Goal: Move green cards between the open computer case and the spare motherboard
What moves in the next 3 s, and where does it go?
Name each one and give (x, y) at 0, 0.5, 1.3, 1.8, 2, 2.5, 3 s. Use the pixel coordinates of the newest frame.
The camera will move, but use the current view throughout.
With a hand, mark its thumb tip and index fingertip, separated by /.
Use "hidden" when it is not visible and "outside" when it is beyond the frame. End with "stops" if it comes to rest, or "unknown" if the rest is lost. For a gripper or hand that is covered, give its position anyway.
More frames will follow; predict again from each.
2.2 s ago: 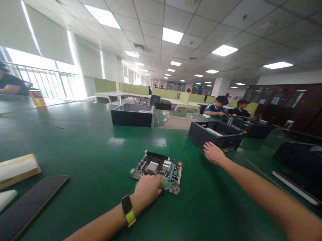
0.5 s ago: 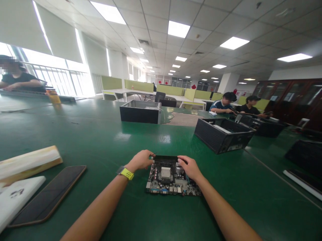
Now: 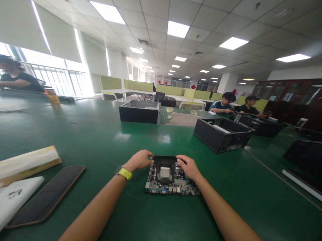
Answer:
spare motherboard: (172, 177) (172, 177) (172, 177) (172, 177) (172, 177) (172, 177) (155, 157)
green memory card (RAM stick): (165, 159) (165, 158) (165, 159) (165, 159) (164, 159) (183, 188) (162, 166)
left hand: (151, 161)/(154, 158) (151, 162)/(154, 159) (152, 162)/(155, 160) (152, 163)/(155, 160) (154, 160)/(153, 158) (184, 195)/(182, 190) (160, 170)/(162, 164)
right hand: (179, 160)/(176, 158) (178, 161)/(175, 159) (178, 161)/(175, 158) (178, 162)/(175, 159) (179, 161)/(176, 159) (179, 159)/(177, 157) (213, 132)/(220, 129)

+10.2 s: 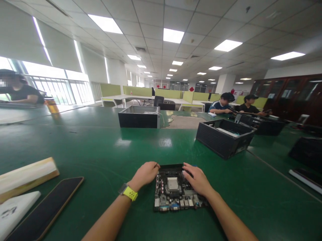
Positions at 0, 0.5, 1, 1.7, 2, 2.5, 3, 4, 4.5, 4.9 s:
green memory card (RAM stick): (171, 169) (171, 168) (172, 169) (171, 169) (172, 168) (171, 168) (173, 178) (191, 208) (176, 176) (172, 168)

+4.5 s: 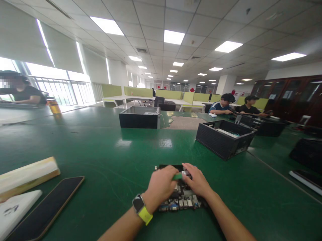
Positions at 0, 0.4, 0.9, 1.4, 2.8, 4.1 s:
spare motherboard: (180, 189) (180, 189) (180, 189) (180, 189) (180, 189) (132, 156)
green memory card (RAM stick): (175, 177) (171, 168) (170, 168) (170, 169) (170, 168) (141, 161)
left hand: (173, 182)/(177, 176) (157, 169)/(160, 169) (157, 169)/(160, 169) (157, 169)/(160, 169) (155, 167)/(158, 167) (144, 163)/(145, 159)
right hand: (183, 176)/(183, 165) (183, 175)/(182, 167) (184, 177)/(182, 165) (183, 177)/(181, 165) (184, 175)/(182, 167) (221, 136)/(227, 134)

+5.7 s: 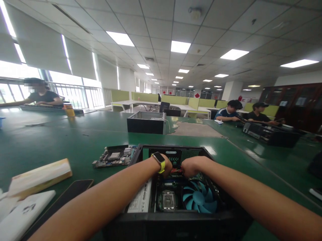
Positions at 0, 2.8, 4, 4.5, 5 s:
spare motherboard: (116, 157) (118, 156) (120, 154) (162, 171) (181, 186)
open black computer case with blue fan: (180, 194) (192, 176) (238, 148) stops
green memory card (RAM stick): hidden hidden (127, 158) (171, 183) (193, 202)
left hand: (170, 183)/(165, 178) (128, 164)/(134, 159) (129, 158)/(130, 155) (170, 187)/(173, 177) (195, 205)/(196, 199)
right hand: (188, 177)/(188, 178) (130, 203)/(136, 203) (222, 155)/(220, 154) (207, 159)/(206, 159) (189, 164)/(187, 165)

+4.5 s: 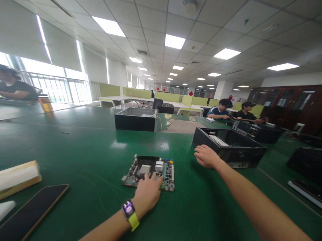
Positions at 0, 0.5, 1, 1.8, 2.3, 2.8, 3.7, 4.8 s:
spare motherboard: (150, 172) (170, 187) (171, 190) stops
green memory card (RAM stick): (159, 185) (181, 205) (165, 169) (167, 168) (166, 168) (166, 170) stops
left hand: (157, 190)/(162, 178) (183, 209)/(184, 202) (164, 172)/(170, 171) (156, 170)/(159, 168) (154, 170)/(156, 169) stops
right hand: (197, 158)/(196, 158) (179, 164)/(177, 165) (182, 164)/(179, 165) (179, 168)/(177, 167) (178, 171)/(175, 165) (178, 171)/(174, 167) (179, 169)/(176, 166) (177, 170)/(176, 170)

